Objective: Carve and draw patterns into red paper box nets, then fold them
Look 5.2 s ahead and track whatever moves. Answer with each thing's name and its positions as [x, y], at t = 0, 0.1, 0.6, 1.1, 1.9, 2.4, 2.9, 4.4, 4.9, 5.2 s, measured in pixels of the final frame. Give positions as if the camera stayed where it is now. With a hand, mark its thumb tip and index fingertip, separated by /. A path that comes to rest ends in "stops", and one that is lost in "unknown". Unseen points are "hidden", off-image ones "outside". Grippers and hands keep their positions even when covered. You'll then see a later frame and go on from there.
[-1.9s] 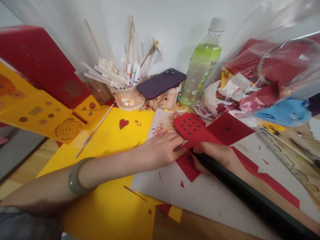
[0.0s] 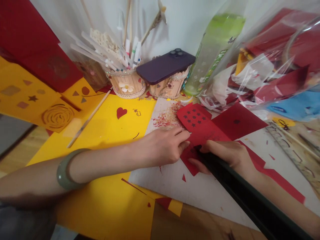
red paper box net with drawn patterns: [214, 133] [215, 132] [216, 137] [207, 138] [214, 138] [216, 138] [217, 140] [219, 136] stops
black utility knife: [244, 195] [248, 193] outside outside [295, 205] [301, 218] [295, 222] [284, 203] [266, 198] [257, 196]
left hand: [188, 142]/[184, 141] [188, 143]/[186, 139] [187, 160]/[192, 157] [190, 174]/[200, 170] [192, 177]/[202, 171] [189, 177]/[201, 171] [189, 177]/[200, 171] [195, 183]/[206, 178] [198, 182]/[206, 177] [199, 179]/[205, 175]
right hand: [193, 157]/[207, 161] [195, 154]/[207, 157] [218, 138]/[222, 137] [224, 142]/[225, 139] [216, 171]/[217, 171] [221, 175]/[222, 178] [220, 177]/[225, 180] [225, 167]/[229, 166] [223, 166]/[225, 167] [221, 166]/[225, 170]

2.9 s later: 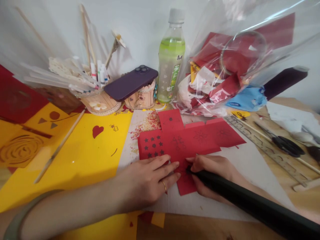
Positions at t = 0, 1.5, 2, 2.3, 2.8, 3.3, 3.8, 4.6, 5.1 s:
black utility knife: [247, 202] [238, 187] [225, 186] [219, 187] [221, 189] [228, 193] [232, 194] [234, 184] [220, 182]
left hand: [167, 182]/[178, 174] [173, 187]/[183, 179] [173, 186]/[183, 178] [173, 183]/[181, 177] [173, 183]/[181, 177] [172, 183]/[182, 178] [172, 183]/[182, 178] [174, 185]/[184, 178] [174, 184]/[183, 177]
right hand: [194, 176]/[196, 177] [197, 165]/[197, 164] [194, 164]/[194, 165] [193, 165]/[195, 168] [194, 168]/[195, 171] [195, 169]/[197, 176] [196, 169]/[200, 178] [195, 164]/[196, 164] [193, 164]/[194, 165]

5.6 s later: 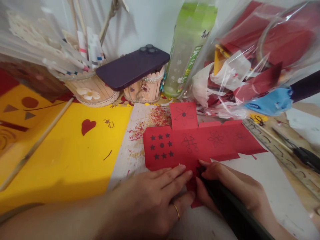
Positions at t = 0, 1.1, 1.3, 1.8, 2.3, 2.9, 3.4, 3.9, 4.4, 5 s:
red paper box net with drawn patterns: [199, 142] [198, 141] [196, 140] [194, 146] [189, 145] [191, 146] [192, 148] [193, 148] [190, 144] [190, 144]
black utility knife: [233, 208] outside outside [292, 176] [258, 180] [262, 181] [270, 188] [271, 215] [291, 198] [277, 215]
left hand: [185, 204]/[191, 192] [169, 186]/[181, 180] [171, 182]/[188, 175] [159, 181]/[172, 184] [158, 179]/[174, 180] unknown
right hand: [201, 179]/[208, 188] [262, 169]/[270, 169] [252, 166]/[260, 162] [194, 171]/[194, 168] [188, 172]/[188, 169] [189, 175]/[187, 171] [190, 174]/[189, 176] [191, 175]/[190, 179] [195, 174]/[194, 171] [198, 175]/[199, 179]

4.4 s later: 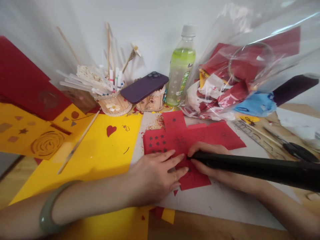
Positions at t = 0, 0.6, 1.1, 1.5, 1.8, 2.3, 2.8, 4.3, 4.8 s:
red paper box net with drawn patterns: [188, 140] [188, 140] [188, 141] [189, 143] [190, 144] [189, 143] [188, 143] [192, 147] [245, 165]
black utility knife: [255, 168] [251, 184] [251, 190] [262, 183] [250, 205] [240, 202] [239, 204] [264, 131] outside
left hand: [182, 182]/[187, 169] [182, 182]/[187, 168] [180, 183]/[187, 169] [176, 179]/[187, 172] [177, 179]/[188, 172] [178, 178]/[188, 171] [177, 177]/[187, 170] [167, 157]/[164, 138] [192, 186]/[175, 158]
right hand: [193, 161]/[192, 159] [197, 164]/[196, 165] [194, 166]/[195, 167] [200, 169]/[198, 167] [201, 171]/[202, 177] [200, 173]/[202, 178] [200, 176]/[205, 181] [257, 145]/[289, 149] outside/[265, 163]

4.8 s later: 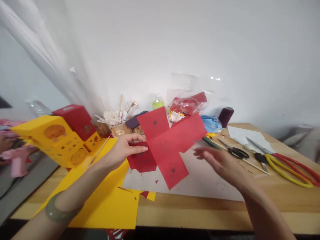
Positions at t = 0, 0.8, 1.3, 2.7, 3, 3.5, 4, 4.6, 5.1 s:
red paper box net with drawn patterns: [167, 143] [191, 140] [187, 148] [177, 150] [176, 151] [179, 151] [181, 148] [187, 152] [187, 154]
left hand: [148, 149]/[145, 144] [121, 163]/[160, 146] [173, 177]/[168, 166] [172, 179]/[167, 159] [171, 181]/[167, 161] [169, 181]/[171, 164] [164, 171]/[167, 160] [163, 169]/[165, 164] [164, 171]/[165, 159]
right hand: [200, 150]/[195, 152] [186, 155]/[186, 150] [179, 160]/[185, 148] [170, 163]/[171, 155] [168, 164]/[171, 151] [168, 163]/[170, 150] [169, 161]/[171, 150] [166, 171]/[164, 167] [164, 174]/[161, 156]

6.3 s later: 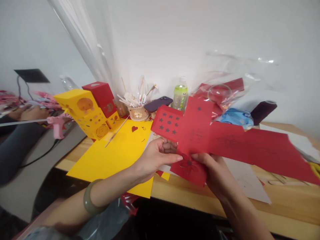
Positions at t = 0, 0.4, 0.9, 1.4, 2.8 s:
red paper box net with drawn patterns: [205, 136] [199, 135] [197, 131] stops
left hand: [186, 158]/[183, 148] [182, 154]/[173, 144] [182, 153]/[171, 144] [181, 154]/[171, 145] [183, 149]/[182, 135]
right hand: [190, 151]/[187, 136] [198, 147]/[195, 146] [198, 152]/[198, 148] [197, 152]/[196, 151] [187, 151]/[183, 148]

